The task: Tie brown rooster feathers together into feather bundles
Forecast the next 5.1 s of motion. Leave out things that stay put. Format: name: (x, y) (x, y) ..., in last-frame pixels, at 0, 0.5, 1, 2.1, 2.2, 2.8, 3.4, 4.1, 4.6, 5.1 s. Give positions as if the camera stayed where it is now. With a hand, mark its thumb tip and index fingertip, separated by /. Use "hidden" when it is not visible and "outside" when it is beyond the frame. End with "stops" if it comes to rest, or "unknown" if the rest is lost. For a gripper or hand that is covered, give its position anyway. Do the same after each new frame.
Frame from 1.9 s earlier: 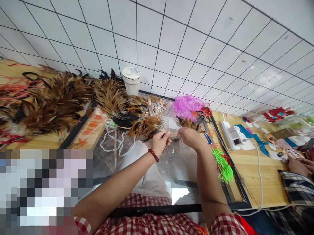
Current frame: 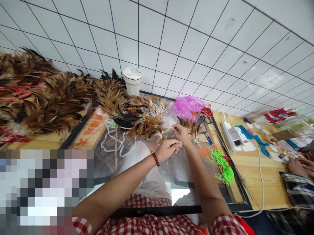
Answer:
small bundle of brown rooster feathers: (178, 145) (177, 144) (180, 147) (179, 146) (179, 146) (179, 146) (173, 136) (170, 133) stops
left hand: (181, 144)/(180, 150) (180, 144)/(178, 151) (181, 147)/(179, 154) (181, 147)/(179, 153) (181, 147)/(179, 153) (180, 145)/(178, 152) (172, 136)/(174, 141) (170, 134)/(172, 135) stops
right hand: (172, 129)/(171, 129) (174, 134)/(171, 128) (176, 130)/(172, 128) (173, 131)/(169, 128) (173, 132)/(170, 128) (178, 128)/(175, 128) (177, 132)/(173, 132) (176, 131)/(174, 133) (178, 132)/(176, 134) (179, 127)/(177, 129)

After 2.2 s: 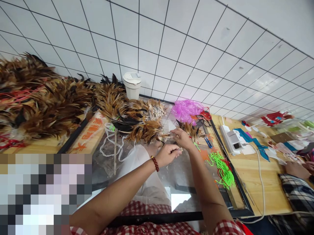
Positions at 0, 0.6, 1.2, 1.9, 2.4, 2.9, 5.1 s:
small bundle of brown rooster feathers: (179, 150) (179, 150) (173, 139) (169, 136) stops
left hand: (181, 151)/(179, 157) (180, 149)/(177, 156) (172, 140)/(173, 144) (170, 137)/(172, 139) (169, 137)/(172, 139) (170, 137)/(172, 140) (169, 135)/(170, 137)
right hand: (172, 136)/(169, 131) (177, 131)/(175, 131) (177, 135)/(172, 135) (175, 135)/(173, 136) (178, 136)/(176, 138) (178, 131)/(176, 133) (175, 131)/(174, 134)

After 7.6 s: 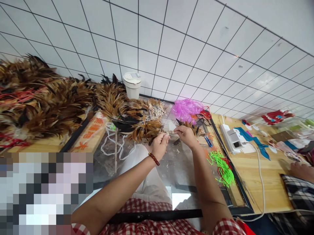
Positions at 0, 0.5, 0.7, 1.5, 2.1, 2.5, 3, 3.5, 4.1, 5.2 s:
right hand: (176, 131)/(174, 132) (174, 135)/(169, 132) (173, 134)/(169, 128) (171, 132)/(168, 131) (170, 133)/(167, 131) (172, 137)/(170, 138) (177, 132)/(177, 134) (172, 132)/(167, 131) (173, 131)/(171, 128) (173, 134)/(168, 130)

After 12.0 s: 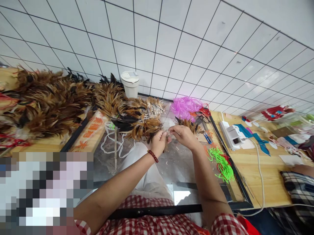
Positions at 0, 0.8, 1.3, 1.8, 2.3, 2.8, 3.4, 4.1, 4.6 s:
small bundle of brown rooster feathers: (166, 136) (176, 144) (174, 143) (166, 135) (166, 136) stops
right hand: (173, 132)/(168, 132) (166, 134)/(161, 131) (160, 136)/(159, 135) (173, 129)/(169, 128) (175, 134)/(173, 134) (171, 131)/(167, 127) (180, 127)/(177, 127) (195, 123)/(192, 123) (209, 155)/(208, 153)

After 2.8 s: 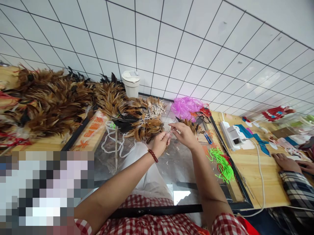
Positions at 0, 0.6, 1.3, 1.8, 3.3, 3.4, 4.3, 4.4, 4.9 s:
short neon green string: hidden hidden hidden hidden (173, 131) (173, 133) (168, 130) (168, 130) (165, 128)
left hand: (171, 133)/(171, 138) (170, 133)/(170, 138) (170, 132)/(169, 137) (171, 132)/(170, 137) (171, 133)/(170, 139) (170, 132)/(169, 138) (174, 139)/(172, 143) (175, 141)/(173, 146) (168, 130)/(169, 137)
right hand: (172, 131)/(168, 127) (180, 127)/(178, 127) (196, 123)/(193, 123) (209, 155)/(208, 154) (174, 132)/(171, 128) (175, 134)/(171, 130) (177, 139)/(173, 143) (177, 136)/(173, 140) (172, 134)/(169, 127)

